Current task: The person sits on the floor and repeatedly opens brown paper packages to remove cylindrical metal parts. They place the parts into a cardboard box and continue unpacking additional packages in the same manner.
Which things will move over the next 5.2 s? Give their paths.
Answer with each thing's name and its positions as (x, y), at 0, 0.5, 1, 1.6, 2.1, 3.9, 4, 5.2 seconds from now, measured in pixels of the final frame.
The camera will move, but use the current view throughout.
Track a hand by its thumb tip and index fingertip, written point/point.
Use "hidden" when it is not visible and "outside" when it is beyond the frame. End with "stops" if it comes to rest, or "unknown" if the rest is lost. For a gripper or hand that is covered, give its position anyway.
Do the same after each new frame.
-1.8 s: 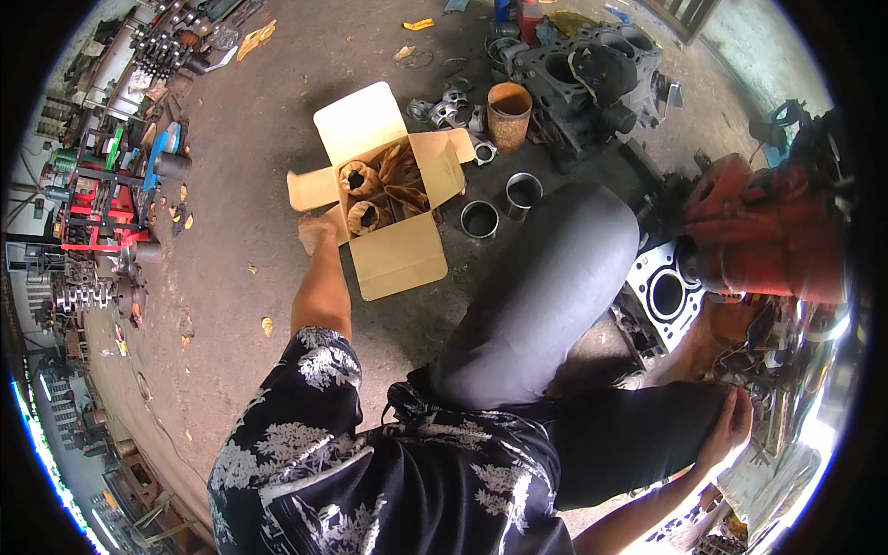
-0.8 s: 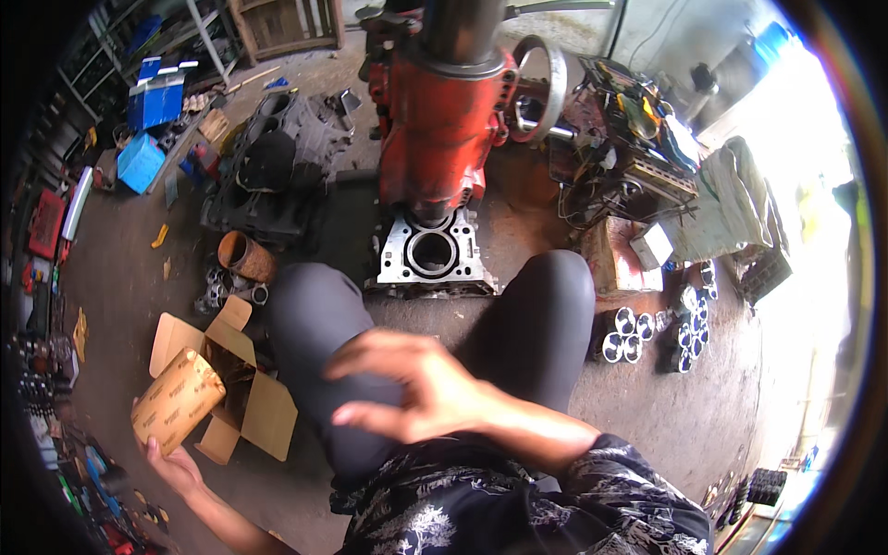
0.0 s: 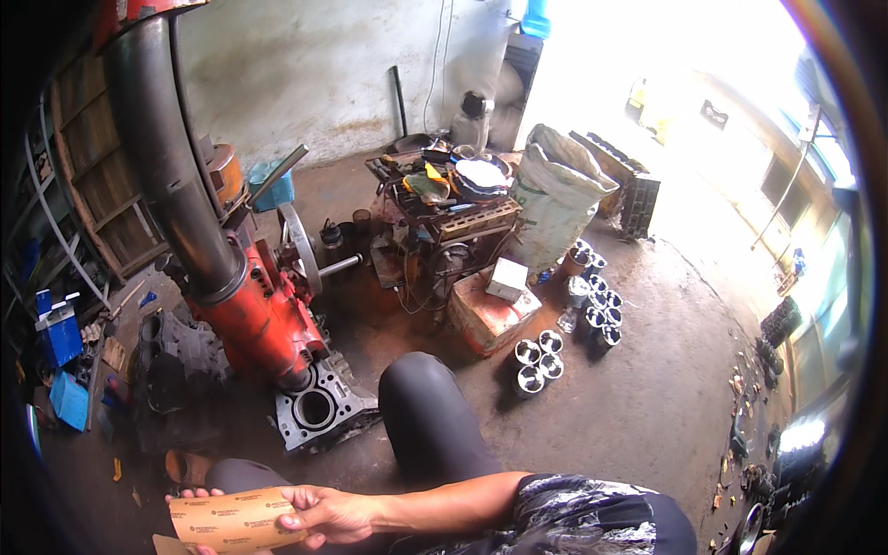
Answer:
brown printed wrapping paper: (233, 520) (241, 531) (204, 534) (309, 471) (312, 457) (322, 468) (323, 471) (339, 493)
shiny metal cylinder liner: hidden hidden hidden hidden hidden (285, 499) (286, 502) outside
left hand: (197, 548)/(176, 493) (187, 534)/(191, 503) (157, 547)/(159, 513) (345, 544)/(341, 520) (310, 520)/(295, 518) (282, 540)/(274, 487) (274, 542)/(275, 487) outside/(282, 554)
right hand: (281, 521)/(258, 511) (317, 534)/(310, 526) (316, 530)/(282, 501) (322, 435)/(269, 444) (321, 438)/(292, 419) (326, 451)/(317, 446) (326, 451)/(317, 447) (369, 429)/(363, 428)

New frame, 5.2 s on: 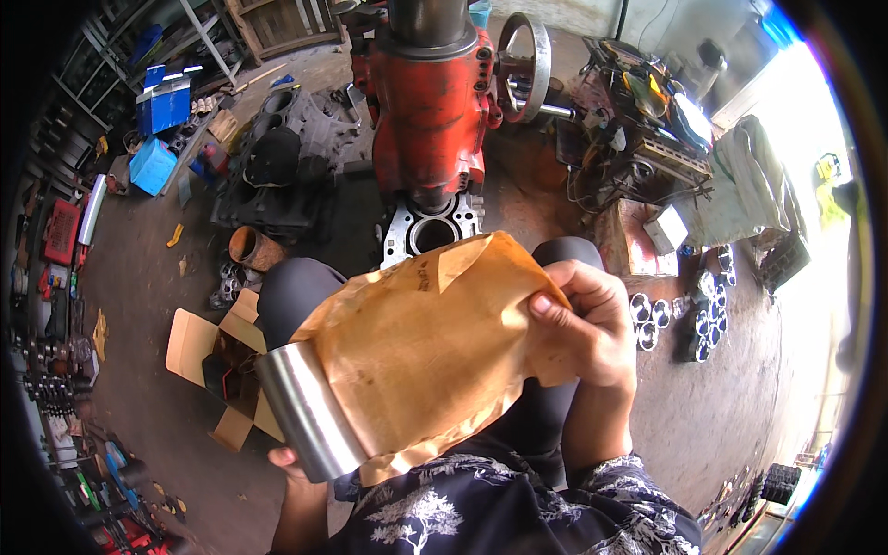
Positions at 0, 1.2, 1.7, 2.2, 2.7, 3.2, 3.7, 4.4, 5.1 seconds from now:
brown printed wrapping paper: (423, 347) (424, 318) (457, 321) (546, 227) (452, 284) (417, 304) (347, 289) (307, 254) (335, 288)
shiny metal cylinder liner: (309, 412) (253, 379) (264, 307) (263, 263) (273, 293) hidden hidden hidden hidden
left hand: (286, 453)/(310, 383) (239, 407)/(255, 384) (253, 333)/(222, 312) (272, 271)/(242, 246) (277, 311)/(260, 282) (278, 307)/(273, 289) (287, 329)/(277, 300) (250, 289)/(262, 295) (285, 309)/(255, 263)
right hand: (532, 301)/(525, 295) (523, 282)/(518, 279) (591, 271)/(585, 259) (640, 248)/(629, 239) (576, 259)/(573, 251) (498, 265)/(492, 256) (376, 223)/(376, 203) (371, 237)/(367, 232) (375, 236)/(369, 210)

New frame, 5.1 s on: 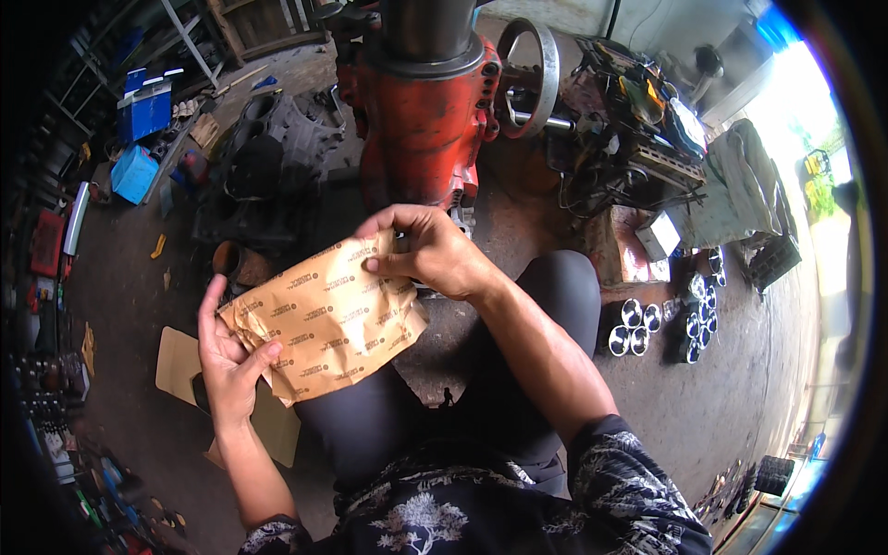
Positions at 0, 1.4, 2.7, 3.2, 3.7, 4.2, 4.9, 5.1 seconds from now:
brown printed wrapping paper: (326, 319) (308, 293) (236, 304) (335, 368) (323, 351) (292, 312) (273, 308) (229, 338)
left hand: (275, 343)/(240, 293) (248, 336)/(246, 313) (215, 395)/(192, 320) (255, 370)/(266, 361) (224, 385)/(233, 316) (263, 332)/(249, 319) (257, 407)/(257, 409) (274, 407)/(265, 406)
right hand: (366, 264)/(359, 234) (347, 280)/(342, 248) (321, 352)/(301, 336) (359, 298)/(331, 297) (344, 318)/(334, 306) (335, 307)/(324, 302) (295, 302)/(289, 290) (242, 332)/(236, 323)

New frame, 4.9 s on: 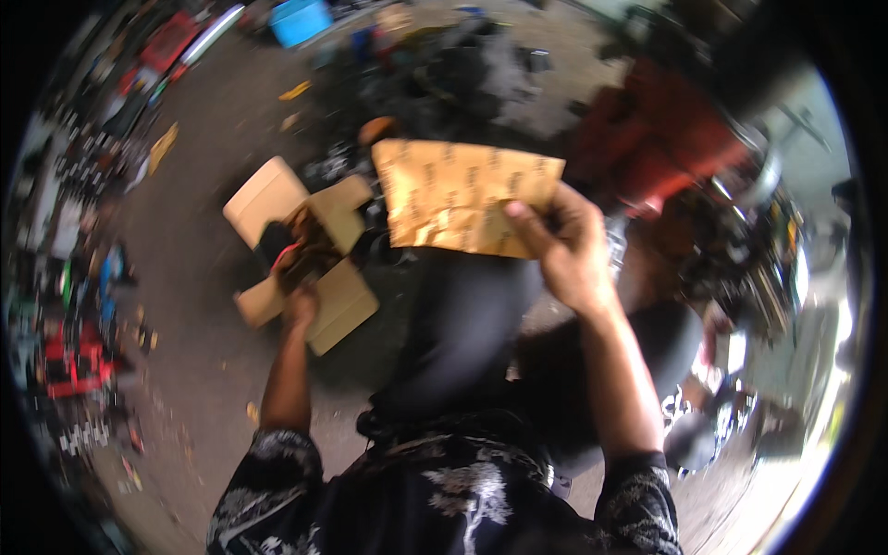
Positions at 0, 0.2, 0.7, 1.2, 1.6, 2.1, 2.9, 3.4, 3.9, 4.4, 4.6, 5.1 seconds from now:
brown printed wrapping paper: (465, 197) (388, 197) (328, 268) (299, 293) (304, 297) hidden hidden hidden hidden hidden hidden hidden
brown printed wrapping paper: hidden hidden hidden hidden hidden hidden (280, 276) (219, 254) (460, 298) (437, 278) (447, 292) (468, 292)
small black box with red edge: (277, 246) (277, 246) (277, 246) (277, 246) (277, 246) (288, 274) hidden hidden hidden hidden hidden hidden
left hand: (313, 282)/(310, 284) (333, 292)/(323, 286) (327, 293)/(314, 266) (295, 291)/(297, 285) (288, 287)/(289, 287) (320, 294)/(298, 279) (291, 284)/(262, 276) (188, 272)/(183, 253) (361, 308)/(402, 201) (330, 243)/(369, 205) (357, 243)/(395, 214) (342, 245)/(399, 203)
right hand: (511, 205)/(503, 191) (423, 199)/(417, 187) (352, 300)/(355, 283) (413, 290)/(422, 244) (666, 291)/(676, 268) (705, 301)/(709, 281) (671, 308)/(685, 294) (527, 311)/(538, 284) (524, 370)/(482, 326) (505, 393)/(502, 360) (497, 380)/(477, 353) (521, 393)/(593, 365)

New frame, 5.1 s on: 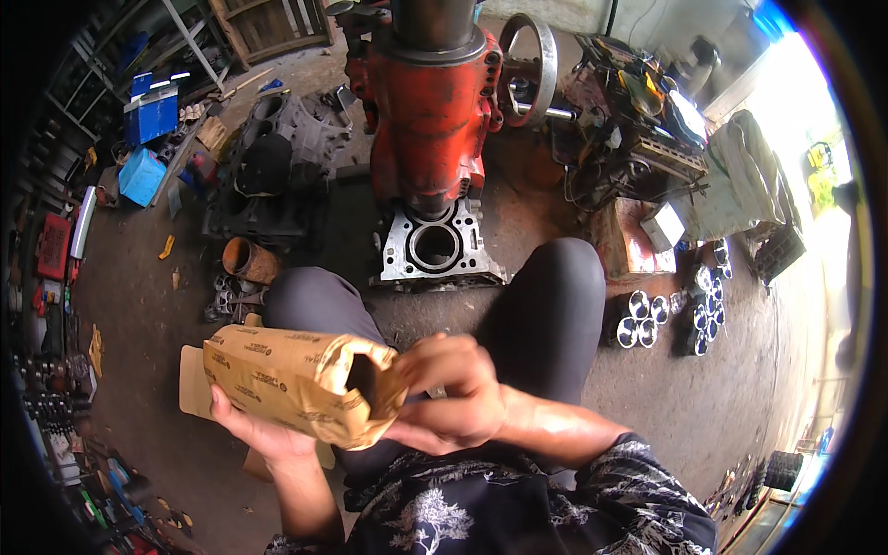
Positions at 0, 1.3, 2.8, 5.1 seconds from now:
brown printed wrapping paper: (298, 384) (466, 309) (426, 357) (532, 266)
left hand: (213, 393)/(235, 335) (401, 407)/(406, 377) (443, 385)/(410, 315) (250, 420)/(292, 341)
right hand: (384, 442)/(417, 396) (520, 259)/(520, 230) (421, 322)/(459, 254) (672, 239)/(667, 225)

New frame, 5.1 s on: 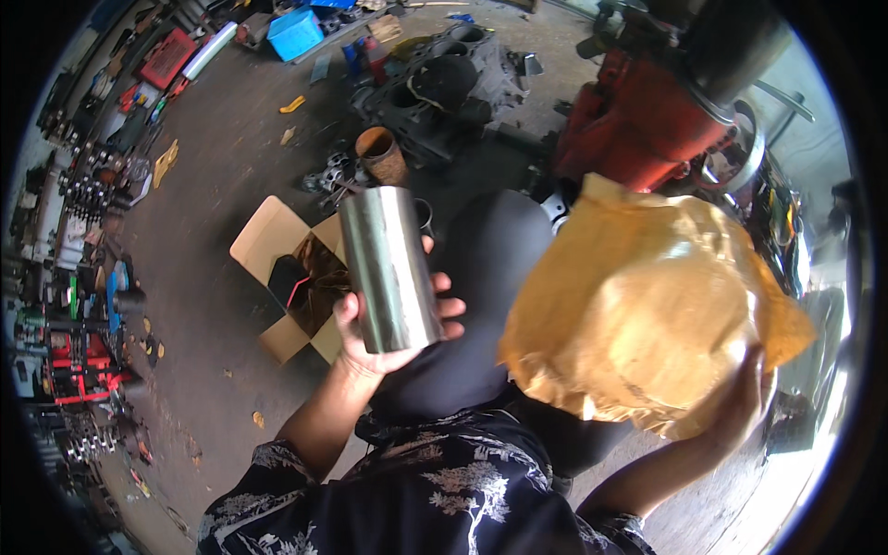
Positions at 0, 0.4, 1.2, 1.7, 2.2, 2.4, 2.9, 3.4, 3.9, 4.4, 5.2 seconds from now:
brown printed wrapping paper: (645, 305) (659, 295) (578, 325) (551, 352) (516, 316) (500, 224) (491, 186) (496, 212) (501, 290) (494, 230) (491, 176)
shiny metal cylinder liner: (390, 269) (330, 273) hidden hidden hidden hidden hidden hidden hidden hidden hidden
left hand: (344, 298)/(426, 246) (305, 272)/(350, 271) (382, 303)/(373, 284) (389, 308)/(384, 293) (384, 273)/(387, 214) (386, 243)/(389, 198) (359, 211)/(372, 207) (378, 232)/(384, 195) (371, 235)/(384, 241) (418, 224)/(399, 173) (381, 190)/(380, 185)
right hand: (757, 350)/(756, 338) (755, 336)/(743, 327) (666, 351)/(663, 328) (637, 360)/(629, 351) (586, 290)/(590, 252) (597, 218)/(592, 186) (570, 220)/(561, 216) (581, 198)/(568, 191) (591, 235)/(571, 226) (563, 202)/(574, 155) (574, 183)/(546, 190)

